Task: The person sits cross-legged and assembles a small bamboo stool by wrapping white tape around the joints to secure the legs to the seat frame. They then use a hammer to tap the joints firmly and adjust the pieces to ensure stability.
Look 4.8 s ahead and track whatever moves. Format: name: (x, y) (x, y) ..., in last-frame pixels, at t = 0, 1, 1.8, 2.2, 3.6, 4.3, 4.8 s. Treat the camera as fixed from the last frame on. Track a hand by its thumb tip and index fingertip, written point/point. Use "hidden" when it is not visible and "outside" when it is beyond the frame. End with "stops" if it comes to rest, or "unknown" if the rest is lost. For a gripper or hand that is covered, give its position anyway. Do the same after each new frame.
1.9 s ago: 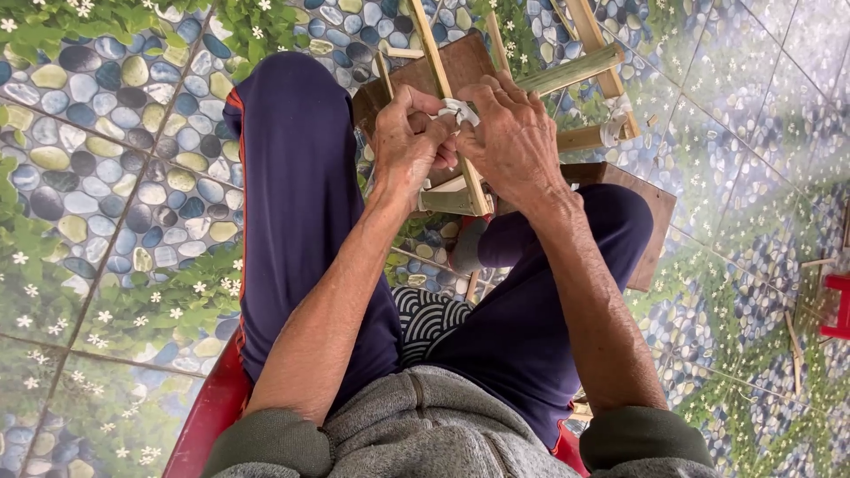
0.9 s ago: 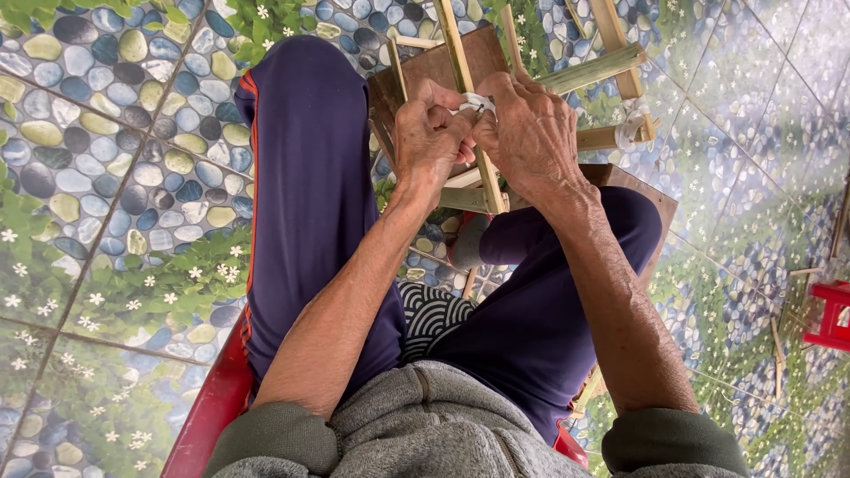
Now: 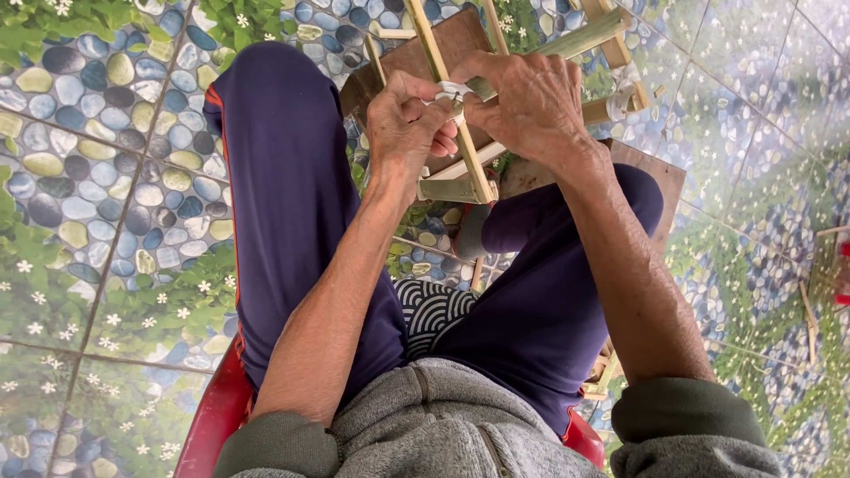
bamboo stool frame: (518, 73) (521, 78) (529, 78) (521, 87) (545, 93) (499, 89) (517, 65)
white binding strip: (452, 94) (448, 97) (455, 95) (457, 96) (458, 107) (455, 118) (439, 108)
left hand: (450, 99)/(440, 101) (453, 103)/(447, 93) (460, 102)/(452, 91) (463, 103)/(456, 91) (435, 77)/(451, 65) (435, 103)/(447, 98) (421, 100)/(435, 93)
right hand: (482, 102)/(461, 81) (462, 90)/(457, 78) (468, 112)/(465, 77) (462, 118)/(468, 74) (522, 157)/(540, 154) (519, 118)/(523, 113) (551, 121)/(547, 124)

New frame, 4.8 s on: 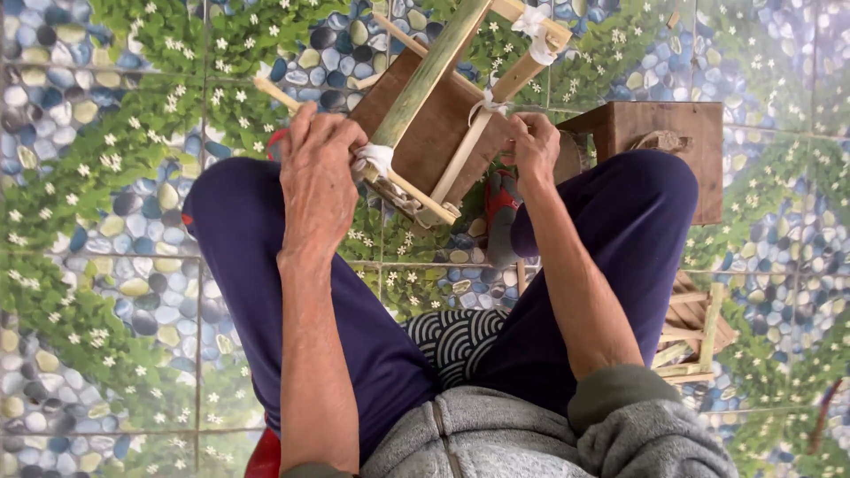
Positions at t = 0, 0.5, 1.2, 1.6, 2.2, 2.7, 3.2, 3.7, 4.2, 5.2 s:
left hand: (355, 157)/(363, 148) (344, 153)/(358, 147) (323, 175)/(355, 154) (362, 167)/(361, 142) (366, 176)/(361, 142) (369, 170)/(363, 132) (357, 168)/(359, 142) (363, 165)/(360, 133) (348, 186)/(325, 175) (359, 177)/(362, 184)
right hand: (515, 116)/(515, 118) (442, 74)/(432, 96) (393, 95)/(387, 96) (393, 97)/(386, 96) (394, 92)/(383, 93) (393, 97)/(382, 95) (387, 165)/(382, 159) (386, 177)/(379, 191) (373, 198)/(379, 197) (402, 183)/(395, 168)

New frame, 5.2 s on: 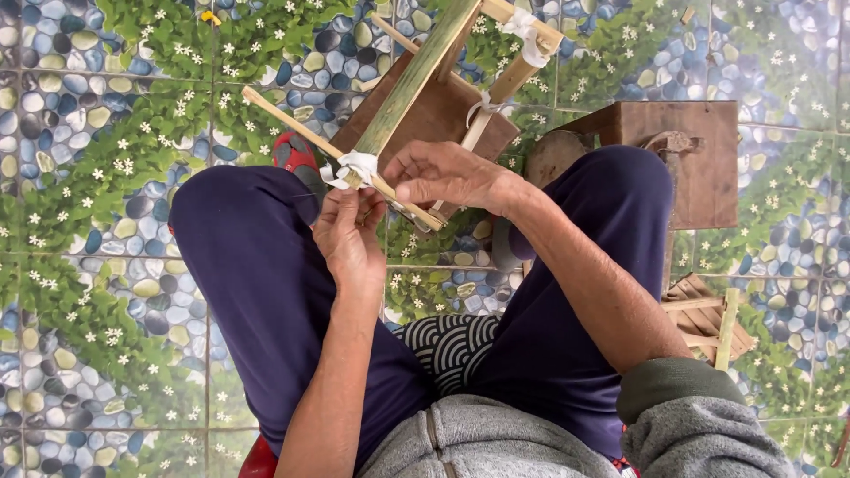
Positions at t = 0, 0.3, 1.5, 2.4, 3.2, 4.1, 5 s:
bamboo stool frame: (422, 96) (423, 94) (407, 106) (411, 107) (401, 108) stops
right hand: (388, 194)/(384, 177) (391, 211)/(386, 180) (385, 208)/(381, 179) (385, 204)/(381, 179) stops

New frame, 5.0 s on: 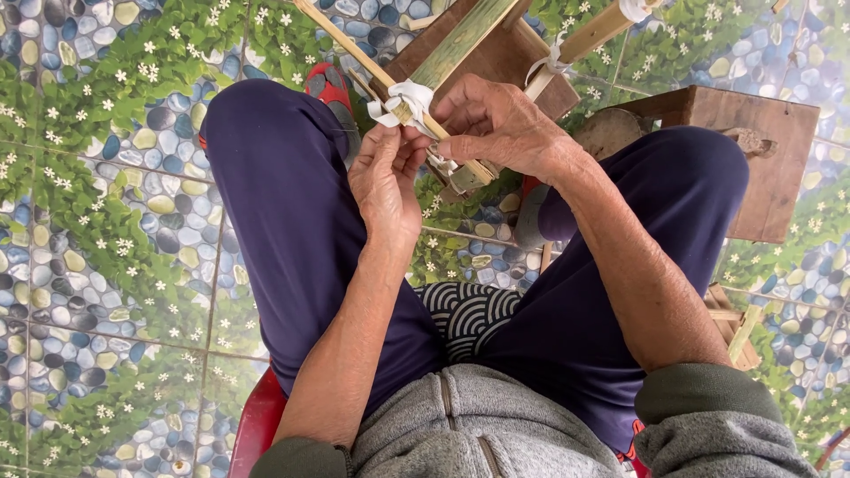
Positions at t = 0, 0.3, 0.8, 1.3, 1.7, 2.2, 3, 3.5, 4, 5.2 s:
bamboo stool frame: (478, 46) (476, 47) (477, 42) (477, 47) (485, 41) (511, 61) (523, 69) stops
white binding strip: (405, 104) (404, 104) (406, 103) (409, 103) (419, 104) (452, 121) (454, 138) (465, 136) (464, 137) (471, 144)
left hand: (392, 124)/(398, 122) (401, 124)/(402, 123) (402, 125)/(411, 130) (412, 133)/(413, 135) (417, 132)/(418, 134) (446, 149)/(448, 145) (445, 158)/(449, 152) (456, 166)/(449, 147) (454, 163)/(455, 153) (462, 171)/(465, 168)
right hand: (437, 148)/(439, 121) (437, 149)/(439, 121) (436, 148)/(438, 121) (439, 148)/(439, 120) (450, 142)/(454, 122) (482, 157)/(486, 138) (476, 185)/(470, 171) (472, 164)/(473, 158) (476, 172)/(479, 171) (481, 178)/(480, 182)

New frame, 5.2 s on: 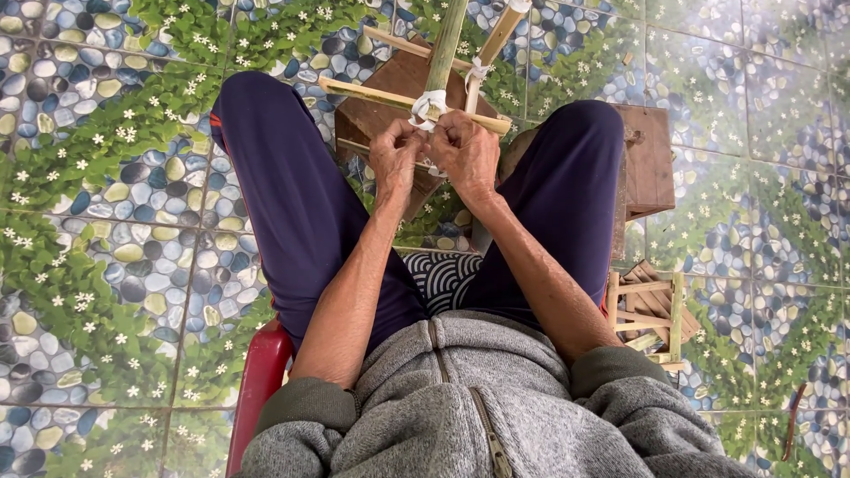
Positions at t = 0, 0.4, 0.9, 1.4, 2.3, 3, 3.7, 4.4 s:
right hand: (438, 133)/(438, 136) (439, 132)/(432, 137) (434, 140)/(429, 138) (433, 141)/(427, 139) (428, 128)/(428, 144) (435, 157)/(435, 163) (440, 134)/(444, 133) (442, 137)/(446, 136)

